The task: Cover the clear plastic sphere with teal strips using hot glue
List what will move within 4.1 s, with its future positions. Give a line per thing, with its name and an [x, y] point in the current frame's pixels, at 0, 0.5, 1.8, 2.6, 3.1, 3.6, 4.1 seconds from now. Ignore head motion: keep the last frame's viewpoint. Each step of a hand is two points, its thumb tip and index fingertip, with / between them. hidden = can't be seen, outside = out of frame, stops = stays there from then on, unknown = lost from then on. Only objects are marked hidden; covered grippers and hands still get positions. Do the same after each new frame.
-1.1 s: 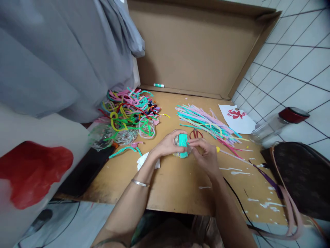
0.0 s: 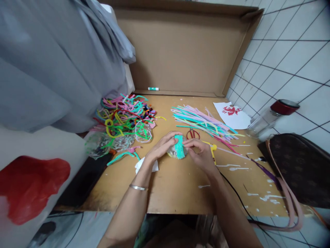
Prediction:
right hand: [188, 149]/[184, 149] [186, 150]/[182, 151] [187, 150]/[182, 151] [188, 150]/[183, 150] [188, 149]/[182, 150] [184, 151]/[182, 149] [185, 149]/[185, 132]

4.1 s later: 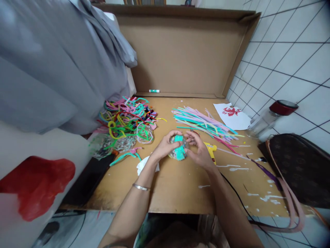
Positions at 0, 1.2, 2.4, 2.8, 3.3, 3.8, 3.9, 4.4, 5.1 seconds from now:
clear plastic sphere with teal strips: [178, 148] [179, 147] [181, 146] [181, 146] [180, 147] [179, 147] [180, 148] [174, 143] [172, 142]
left hand: [182, 144]/[182, 135] [181, 140]/[183, 141] [188, 159]/[185, 140] [187, 159]/[185, 140] [186, 153]/[183, 139] [185, 152]/[183, 139] [185, 152]/[183, 139] [178, 143]/[175, 132] [174, 137]/[170, 131]
right hand: [185, 150]/[185, 133] [187, 151]/[184, 138] [186, 148]/[186, 145] [186, 147]/[186, 145] [186, 146]/[183, 142] [185, 146]/[177, 144] [186, 146]/[178, 141] [193, 141]/[189, 131] [181, 149]/[181, 149]

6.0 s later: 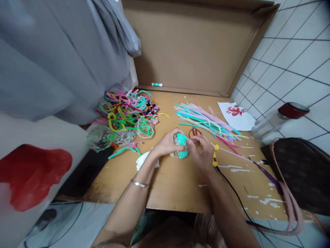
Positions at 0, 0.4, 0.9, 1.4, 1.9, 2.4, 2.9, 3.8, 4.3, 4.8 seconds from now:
left hand: [185, 148]/[183, 137] [186, 150]/[187, 139] [188, 152]/[189, 140] [187, 151]/[187, 139] [186, 149]/[183, 137] [186, 148]/[183, 136] [184, 152]/[186, 139] [186, 153]/[186, 140] [185, 148]/[182, 136] [183, 147]/[182, 136]
right hand: [190, 142]/[190, 140] [190, 142]/[189, 141] [193, 143]/[190, 143] [190, 138]/[192, 146] [204, 135]/[204, 141] [203, 140]/[201, 143] [187, 146]/[188, 142] [190, 143]/[188, 145] [205, 143]/[213, 146] [206, 148]/[215, 152]

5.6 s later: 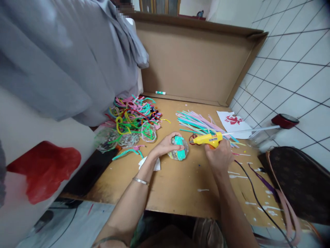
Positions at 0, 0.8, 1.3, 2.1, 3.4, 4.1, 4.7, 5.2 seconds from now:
right hand: [209, 144]/[216, 141] [204, 144]/[209, 143] stops

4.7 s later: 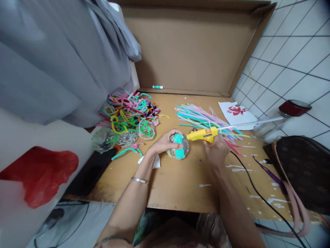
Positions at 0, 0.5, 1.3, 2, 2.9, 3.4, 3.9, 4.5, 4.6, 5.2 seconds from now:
yellow hot glue gun: [204, 135] [205, 135] [204, 135] [204, 135] [204, 135] [204, 135] [204, 135] [206, 134] [206, 134] [212, 140]
right hand: [205, 138]/[209, 139] [206, 138]/[209, 138] [205, 139]/[208, 139] [206, 138]/[208, 138] [206, 138]/[208, 138] [206, 139]/[208, 137] [206, 139]/[208, 137] [206, 139]/[209, 137] [206, 139]/[209, 137] [205, 144]/[214, 145]

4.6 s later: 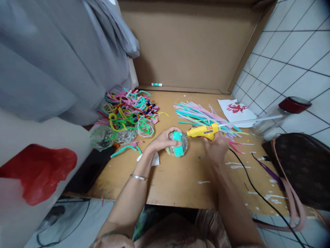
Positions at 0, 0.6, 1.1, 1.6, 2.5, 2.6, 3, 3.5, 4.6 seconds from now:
yellow hot glue gun: [205, 132] [211, 137] [211, 155] [217, 155] stops
right hand: [205, 136]/[208, 135] [204, 141]/[213, 143] [210, 153]/[214, 153] [183, 135]/[181, 137] [184, 137]/[182, 138] [184, 137]/[182, 138] [183, 139]/[182, 138] stops

